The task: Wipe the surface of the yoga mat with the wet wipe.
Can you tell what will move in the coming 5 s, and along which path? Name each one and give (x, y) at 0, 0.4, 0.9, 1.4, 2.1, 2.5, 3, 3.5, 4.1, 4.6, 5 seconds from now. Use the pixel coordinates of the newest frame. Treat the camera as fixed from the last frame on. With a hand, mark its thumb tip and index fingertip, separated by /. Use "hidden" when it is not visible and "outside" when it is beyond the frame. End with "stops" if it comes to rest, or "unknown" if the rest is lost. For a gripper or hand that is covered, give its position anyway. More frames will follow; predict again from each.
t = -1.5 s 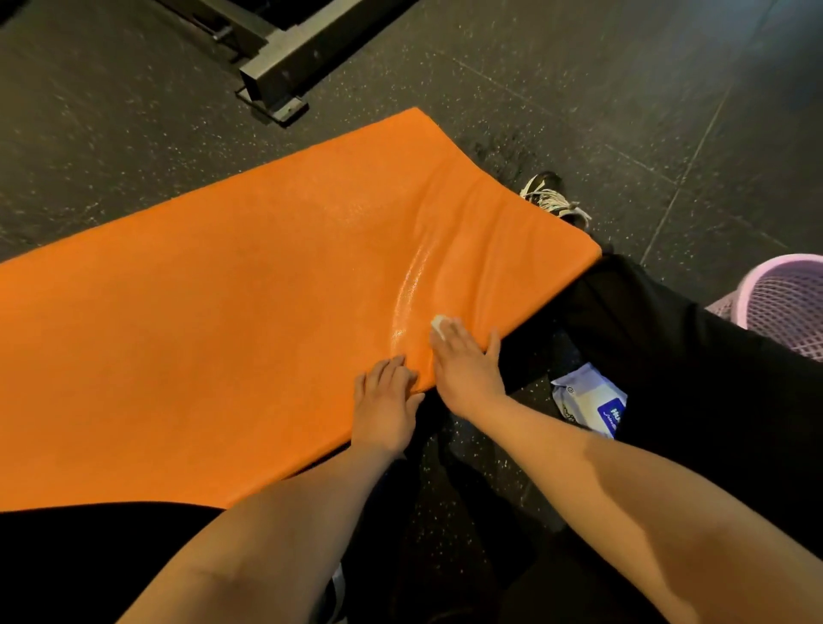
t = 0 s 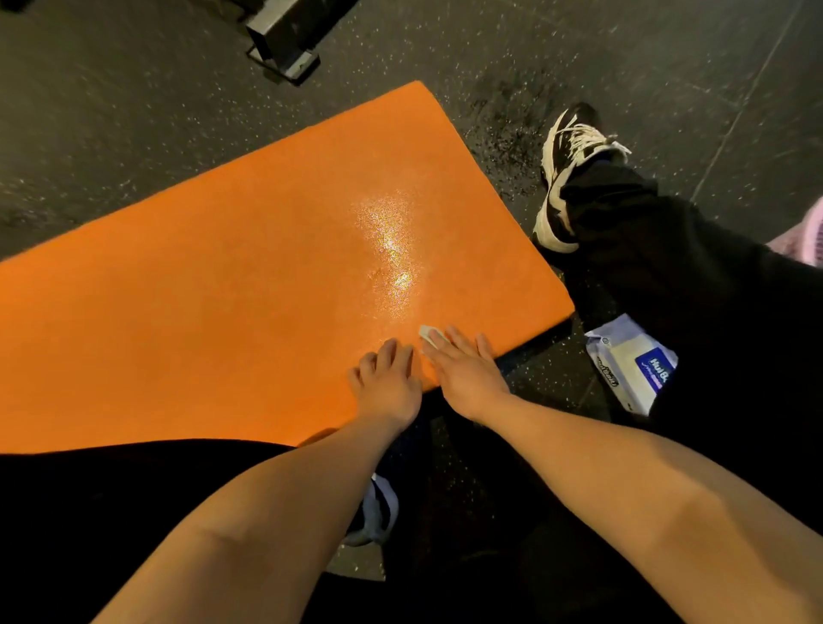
white wet wipe: (431, 336) (436, 340) (470, 324) (481, 314) (520, 297) (520, 303) (470, 284) (460, 286) (499, 282) (530, 272) (463, 282)
left hand: (412, 372)/(409, 345) (416, 372)/(414, 340) (444, 362)/(447, 334) (464, 351)/(461, 323) (464, 353)/(463, 322) (457, 353)/(460, 323) (411, 349)/(405, 323) (405, 357)/(399, 328) (430, 356)/(433, 324) (459, 324)/(453, 297) (457, 325)/(449, 296)
right hand: (446, 367)/(426, 334) (452, 375)/(430, 340) (475, 354)/(466, 322) (483, 344)/(477, 312) (504, 327)/(512, 295) (514, 324)/(523, 293) (465, 317)/(465, 288) (462, 324)/(455, 292) (499, 318)/(495, 283) (513, 301)/(523, 274) (462, 311)/(458, 285)

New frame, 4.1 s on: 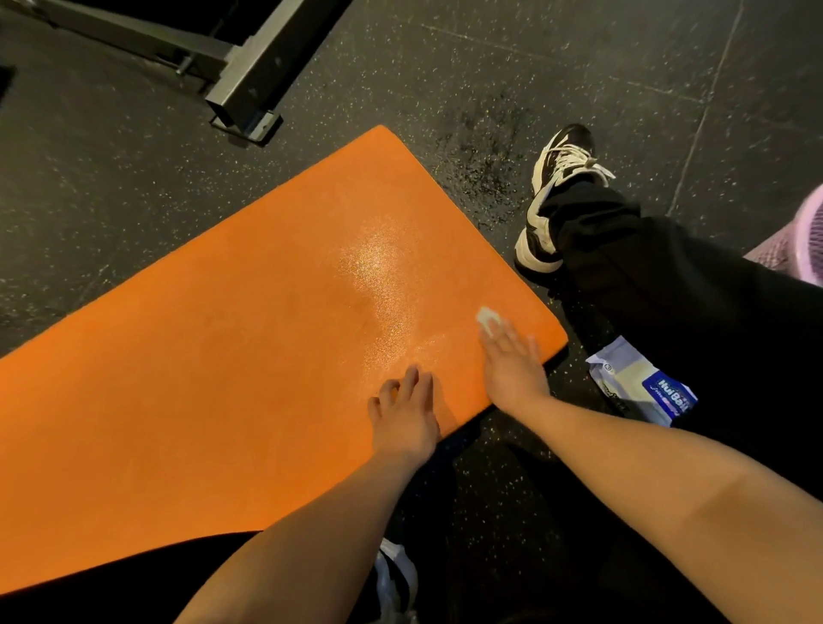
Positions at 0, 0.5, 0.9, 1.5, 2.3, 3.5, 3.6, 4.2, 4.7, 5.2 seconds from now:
white wet wipe: (489, 319) (519, 303) (451, 324) (423, 334) (421, 305) (415, 303) (465, 284) (513, 284) (461, 275) (416, 273)
left hand: (428, 408)/(427, 373) (453, 370)/(444, 340) (452, 371)/(440, 340) (431, 373)/(408, 344) (374, 373)/(361, 350) (399, 358)/(393, 323) (415, 348)/(408, 319) (447, 338)/(430, 312) (430, 330)/(424, 307) (390, 324)/(378, 301)
right hand: (494, 356)/(485, 320) (506, 336)/(512, 306) (454, 356)/(447, 327) (433, 366)/(418, 335) (411, 341)/(414, 308) (428, 333)/(412, 305) (471, 318)/(462, 283) (491, 306)/(510, 278) (444, 311)/(450, 279) (414, 306)/(412, 276)

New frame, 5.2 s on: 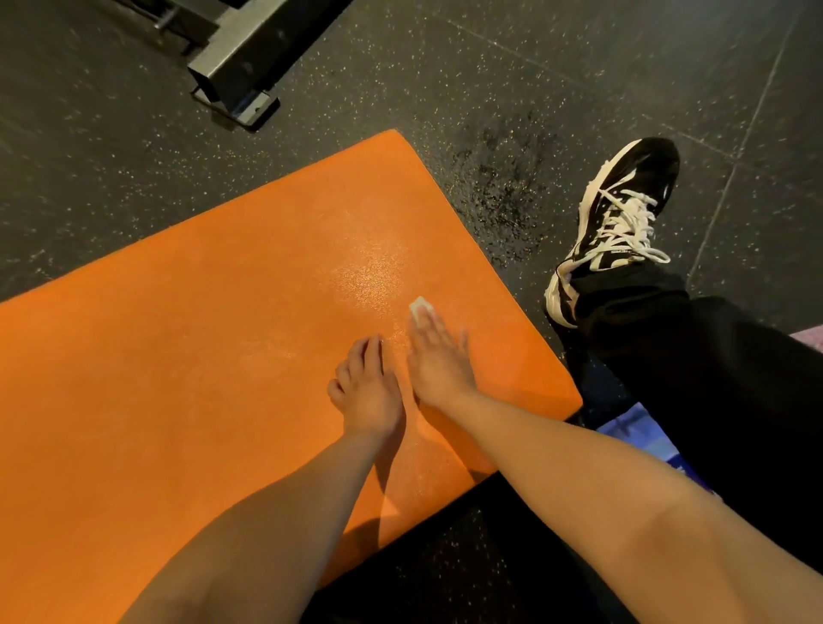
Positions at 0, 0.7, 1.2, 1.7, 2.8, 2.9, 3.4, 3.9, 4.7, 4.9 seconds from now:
orange yoga mat: (174, 405) (174, 405) (174, 405) (174, 405) (174, 405) (174, 405) (165, 408) (152, 406) (128, 418) (130, 415)
white wet wipe: (420, 310) (394, 322) (327, 353) (336, 344) (457, 425) (446, 434) (452, 429) (433, 440) (423, 442) (419, 441)
left hand: (386, 367)/(373, 337) (366, 381)/(338, 351) (332, 394)/(301, 369) (333, 395)/(308, 368) (431, 505)/(404, 450) (435, 515)/(408, 453) (422, 499)/(410, 496) (400, 494)/(386, 497) (392, 493)/(381, 508) (395, 495)/(385, 510)
right hand: (415, 348)/(415, 312) (402, 357)/(390, 325) (347, 386)/(323, 357) (352, 375)/(332, 343) (462, 468)/(447, 419) (450, 480)/(433, 432) (450, 459)/(450, 419) (429, 468)/(428, 432) (417, 466)/(416, 436) (415, 463)/(411, 436)

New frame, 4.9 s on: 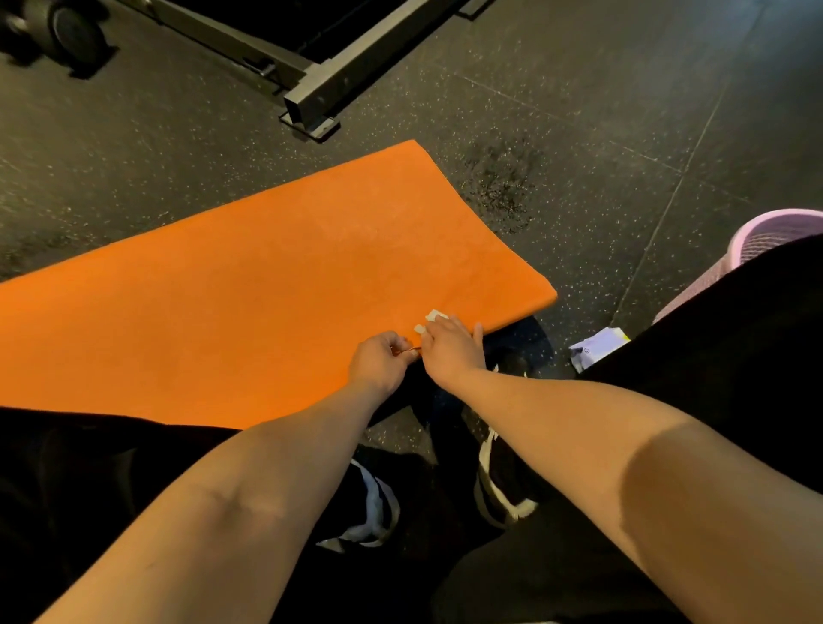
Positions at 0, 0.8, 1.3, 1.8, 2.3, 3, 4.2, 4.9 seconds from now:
white wet wipe: (432, 319) (424, 289) (450, 251) (413, 238) (383, 242) (468, 232) (421, 219) (427, 201)
left hand: (414, 352)/(407, 357) (413, 313)/(410, 298) (424, 284)/(420, 266) (398, 270)/(386, 254) (377, 268)/(370, 248) (416, 258)/(405, 237) (402, 243)/(394, 226) (388, 242)/(385, 226)
right hand: (429, 328)/(427, 323) (423, 310)/(417, 291) (444, 277)/(443, 253) (410, 263)/(407, 242) (387, 268)/(379, 245) (466, 251)/(471, 226) (428, 236)/(423, 212) (425, 226)/(424, 199)

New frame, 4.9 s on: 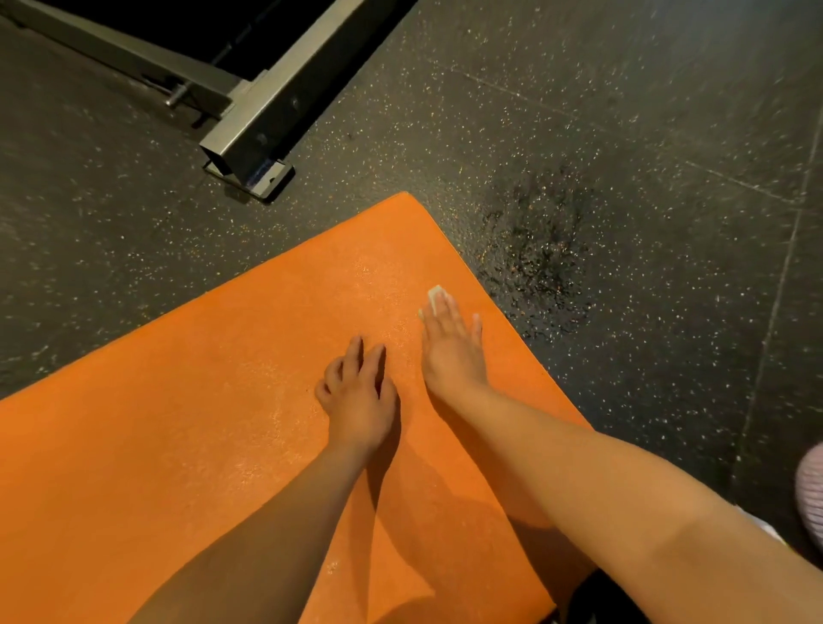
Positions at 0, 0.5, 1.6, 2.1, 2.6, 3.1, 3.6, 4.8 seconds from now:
white wet wipe: (436, 299) (393, 317) (326, 310) (394, 300) (417, 289) (381, 273) (329, 286) (391, 243)
left hand: (384, 377)/(377, 346) (364, 381)/(334, 351) (327, 361)/(319, 335) (382, 353)/(362, 323) (394, 342)/(378, 309) (377, 326)/(359, 299) (337, 332)/(304, 306) (348, 304)/(327, 274)
right hand: (437, 338)/(431, 294) (395, 354)/(385, 316) (344, 338)/(324, 306) (399, 339)/(385, 299) (423, 324)/(415, 282) (388, 311)/(375, 268) (348, 328)/(322, 285) (395, 281)/(388, 235)

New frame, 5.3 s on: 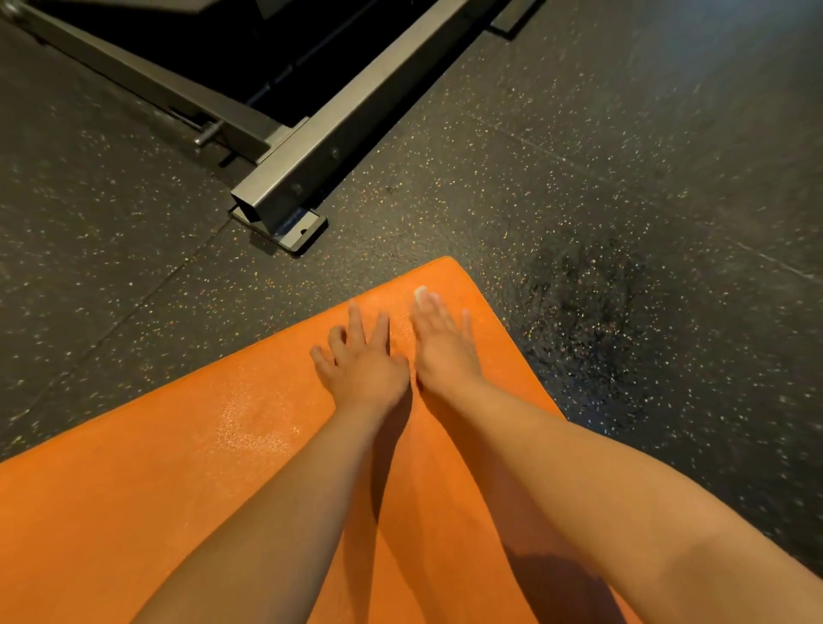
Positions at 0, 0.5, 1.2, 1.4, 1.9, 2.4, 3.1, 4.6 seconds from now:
white wet wipe: (420, 297) (409, 270) (354, 301) (331, 321) (395, 324) (498, 370) (410, 544) (387, 575)
left hand: (398, 350)/(382, 311) (400, 350)/(382, 309) (337, 383)/(304, 351) (343, 388)/(307, 351) (374, 396)/(364, 360) (461, 451)/(445, 414) outside/(355, 583) outside
right hand: (431, 341)/(420, 289) (421, 304)/(406, 265) (365, 336)/(346, 297) (355, 346)/(330, 314) (406, 357)/(390, 315) (506, 408)/(501, 355) (451, 596)/(407, 533) outside/(381, 565)

